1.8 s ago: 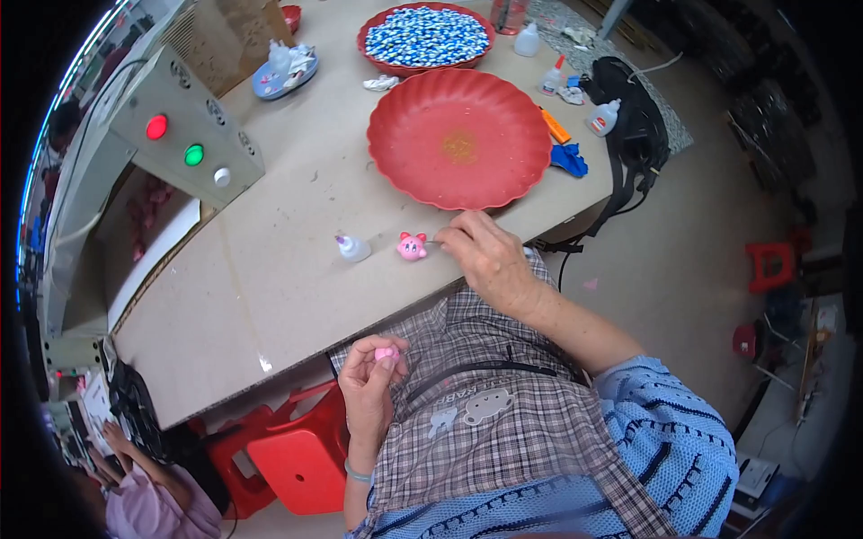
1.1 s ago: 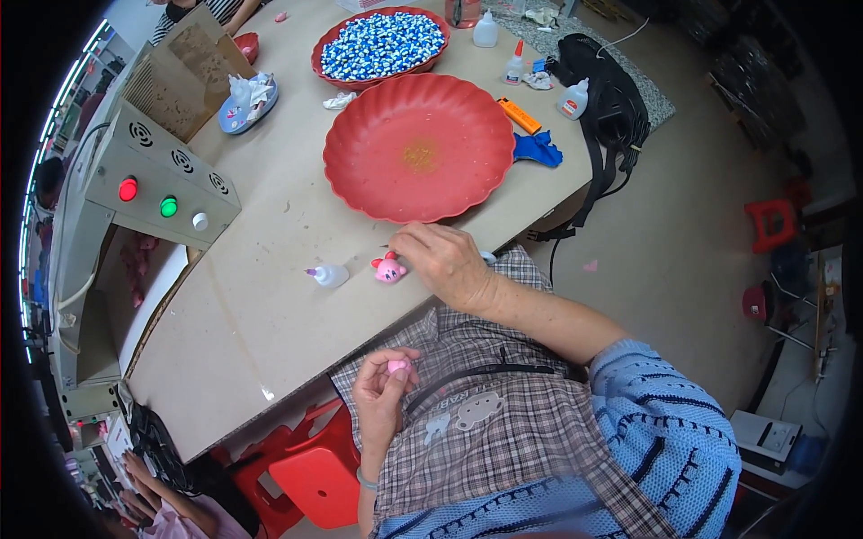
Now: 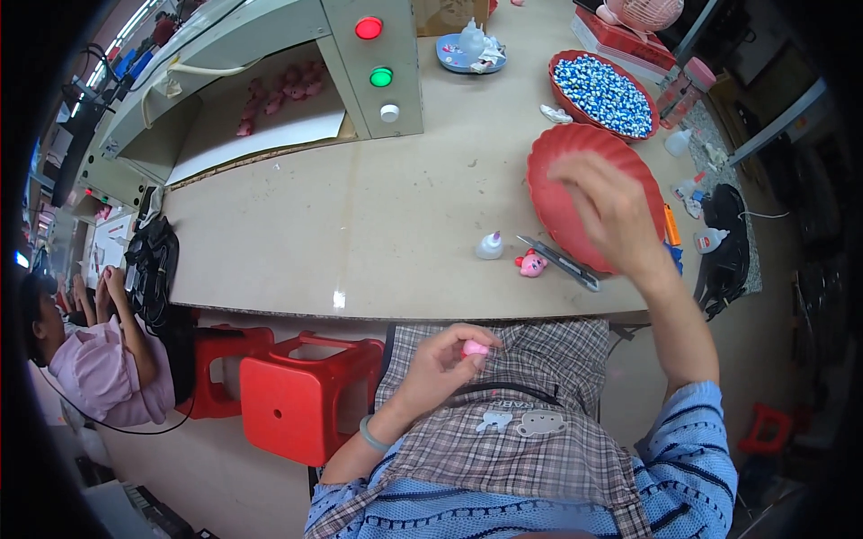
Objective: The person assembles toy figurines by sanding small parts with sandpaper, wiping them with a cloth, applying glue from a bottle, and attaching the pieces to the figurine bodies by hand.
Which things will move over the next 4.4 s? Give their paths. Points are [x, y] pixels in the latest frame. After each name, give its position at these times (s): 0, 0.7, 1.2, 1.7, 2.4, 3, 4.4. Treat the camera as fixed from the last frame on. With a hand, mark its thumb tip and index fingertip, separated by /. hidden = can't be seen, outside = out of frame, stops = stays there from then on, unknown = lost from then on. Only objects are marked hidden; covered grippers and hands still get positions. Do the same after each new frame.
pink figurine with red feet: [475, 349] [432, 286] [435, 286] [437, 287] [441, 288] [439, 286] [423, 280]
crumpled white cloth: [491, 55] [489, 55] [510, 46] [501, 56] stops
left hand: [483, 362]/[492, 344] [438, 289]/[441, 270] [442, 290]/[444, 272] [442, 291]/[446, 272] [446, 292]/[450, 274] [442, 290]/[449, 274] [431, 282]/[435, 270]
right hand: [579, 188]/[564, 176] [502, 73]/[480, 61] [528, 64]/[515, 48] [520, 60]/[505, 43] [523, 70]/[500, 54] [574, 105]/[575, 101] [568, 67]/[571, 58]

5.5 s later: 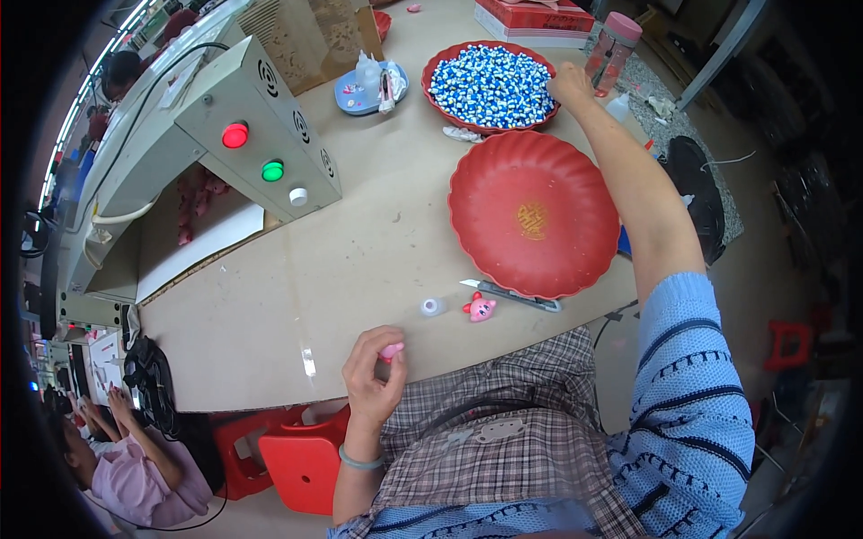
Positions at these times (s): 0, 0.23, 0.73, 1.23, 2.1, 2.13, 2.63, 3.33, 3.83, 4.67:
pink figurine with red feet: [391, 350] [396, 349] [414, 324] [370, 336] [177, 334] [178, 332] [178, 339] [182, 334] [182, 338] [174, 355]
left hand: [398, 350]/[397, 337] [402, 350]/[401, 336] [406, 340]/[403, 326] [375, 338]/[370, 314] [175, 330]/[174, 322] [175, 330]/[174, 322] [179, 332]/[177, 325] [181, 334]/[180, 326] [181, 339]/[183, 330] [177, 358]/[170, 352]
right hand: [557, 78]/[561, 73] [560, 84]/[565, 77] [566, 64]/[565, 52] [434, 143]/[419, 127] [379, 414]/[365, 417] [378, 412]/[363, 416] [368, 406]/[356, 408] [375, 401]/[358, 406] stops

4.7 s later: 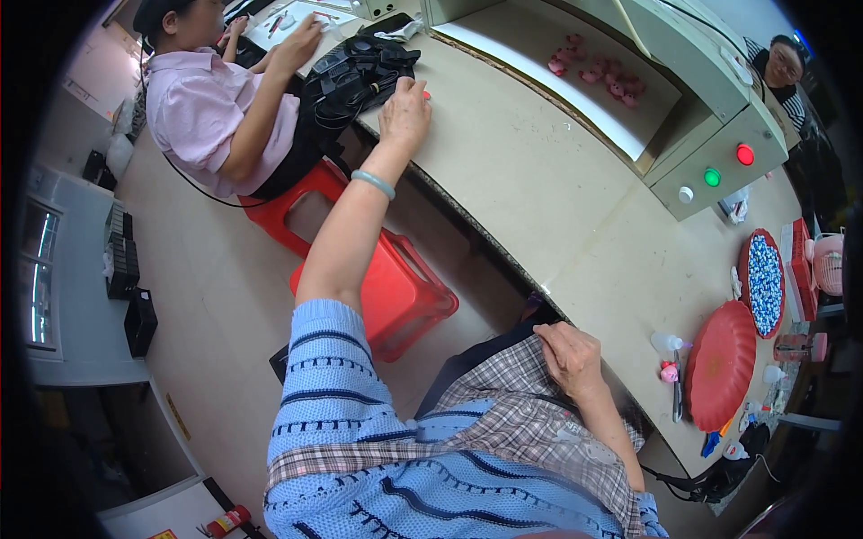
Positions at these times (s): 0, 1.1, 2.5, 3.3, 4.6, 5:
pink figurine with red feet: [425, 96] [565, 325] [598, 387] [597, 392] [604, 388] [608, 391]
small gray and red sandpaper piece: hidden [595, 337] [606, 392] [605, 393] [602, 391] [610, 393]
left hand: [425, 100]/[424, 90] [588, 329]/[594, 331] [597, 403]/[612, 374] [594, 410]/[611, 382] [595, 403]/[615, 374] [599, 408]/[620, 378]
right hand: [549, 340]/[543, 328] [609, 342]/[586, 338] [612, 394]/[613, 388] [600, 401]/[608, 399] [602, 396]/[607, 396] [608, 398]/[615, 397]

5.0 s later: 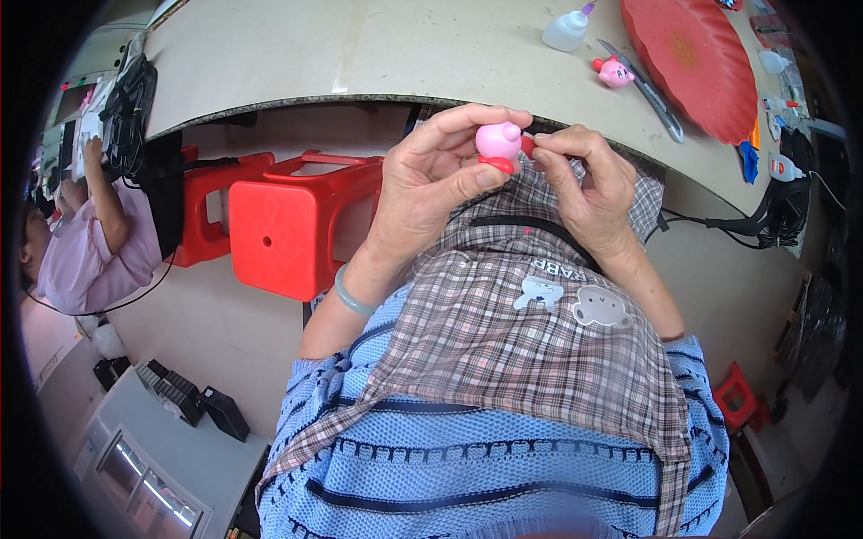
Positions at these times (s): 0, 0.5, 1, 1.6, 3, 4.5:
pink figurine with red feet: [498, 143] [502, 149] [500, 155] [503, 159] [512, 164] [507, 158]
small gray and red sandpaper piece: [527, 144] [519, 144] [516, 147] [517, 152] [551, 166] [530, 160]
left hand: [502, 176]/[505, 112] [507, 174]/[508, 119] [513, 177]/[506, 129] [511, 179]/[508, 137] [518, 193]/[518, 133] [518, 185]/[517, 132]
right hand: [532, 152]/[539, 145] [524, 153]/[533, 137] [519, 153]/[524, 146] [521, 160]/[525, 155] [555, 173]/[551, 142] [528, 162]/[535, 152]

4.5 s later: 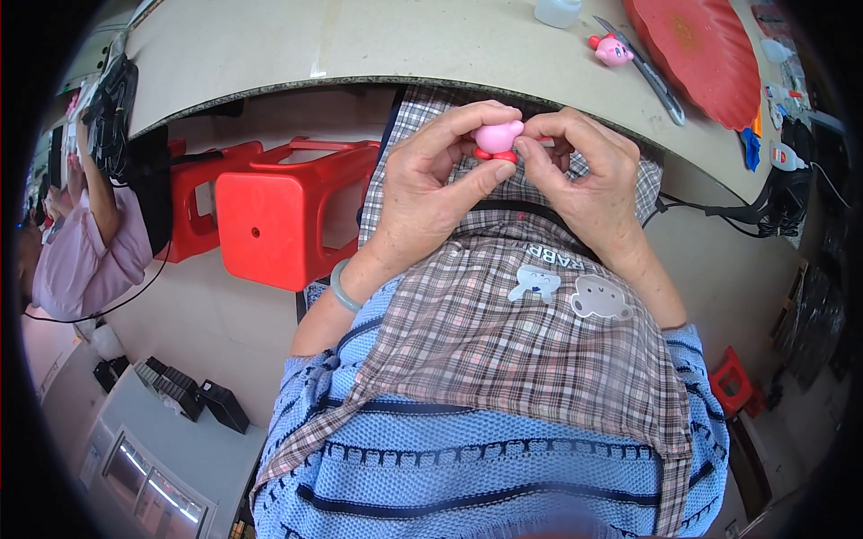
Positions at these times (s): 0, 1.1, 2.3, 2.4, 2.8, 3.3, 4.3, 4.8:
pink figurine with red feet: [496, 139] [497, 142] [493, 130] [491, 124] [480, 128] [478, 139] [478, 135] [498, 138]
small gray and red sandpaper piece: [522, 141] [527, 143] [548, 125] [548, 123] [541, 121] [534, 126] stops
left hand: [509, 168]/[508, 111] [509, 173]/[507, 104] [493, 152]/[499, 99] [492, 146]/[501, 93] [502, 155]/[492, 95] [498, 164]/[489, 109] [511, 170]/[505, 109] [499, 163]/[499, 112]
right hand: [519, 144]/[527, 132] [534, 148]/[528, 141] [546, 134]/[542, 115] [547, 129]/[544, 109] [539, 129]/[538, 109] [533, 131]/[531, 113] [536, 140]/[534, 121] [522, 143]/[522, 121]

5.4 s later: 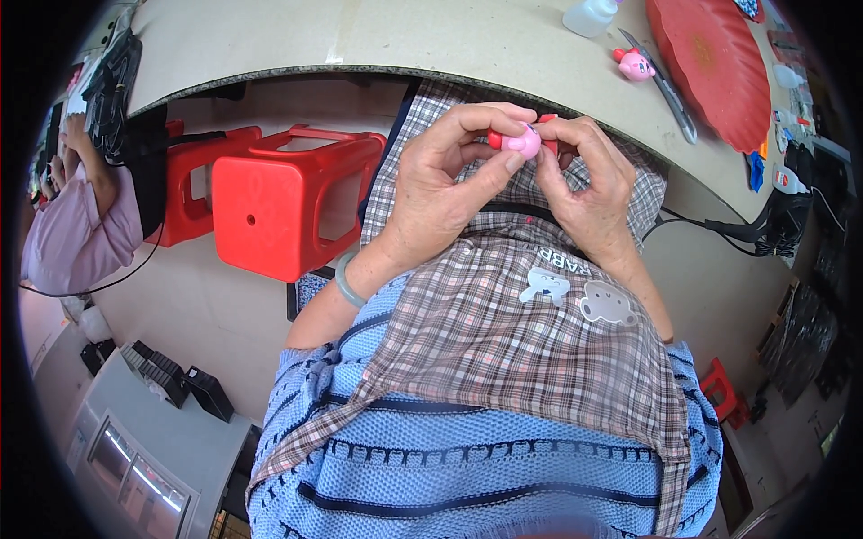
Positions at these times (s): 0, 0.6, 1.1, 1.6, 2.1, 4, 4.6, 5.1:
pink figurine with red feet: [520, 141] [525, 149] [511, 132] [508, 148] [505, 150] [522, 156] [522, 162] [522, 164]
small gray and red sandpaper piece: [547, 131] [547, 153] [539, 160] [543, 164] [544, 165] [555, 146] stops
left hand: [518, 155]/[519, 124] [522, 159]/[522, 134] [519, 159]/[517, 100] [523, 174]/[520, 124] [525, 174]/[517, 128] [535, 194]/[537, 127] [543, 204]/[544, 126] [546, 203]/[538, 140]
right hand: [537, 149]/[539, 129] [531, 158]/[541, 148] [516, 170]/[532, 161] [524, 175]/[535, 164] [524, 176]/[535, 164] [540, 165]/[545, 144] [540, 168]/[545, 151] [541, 168]/[547, 153]

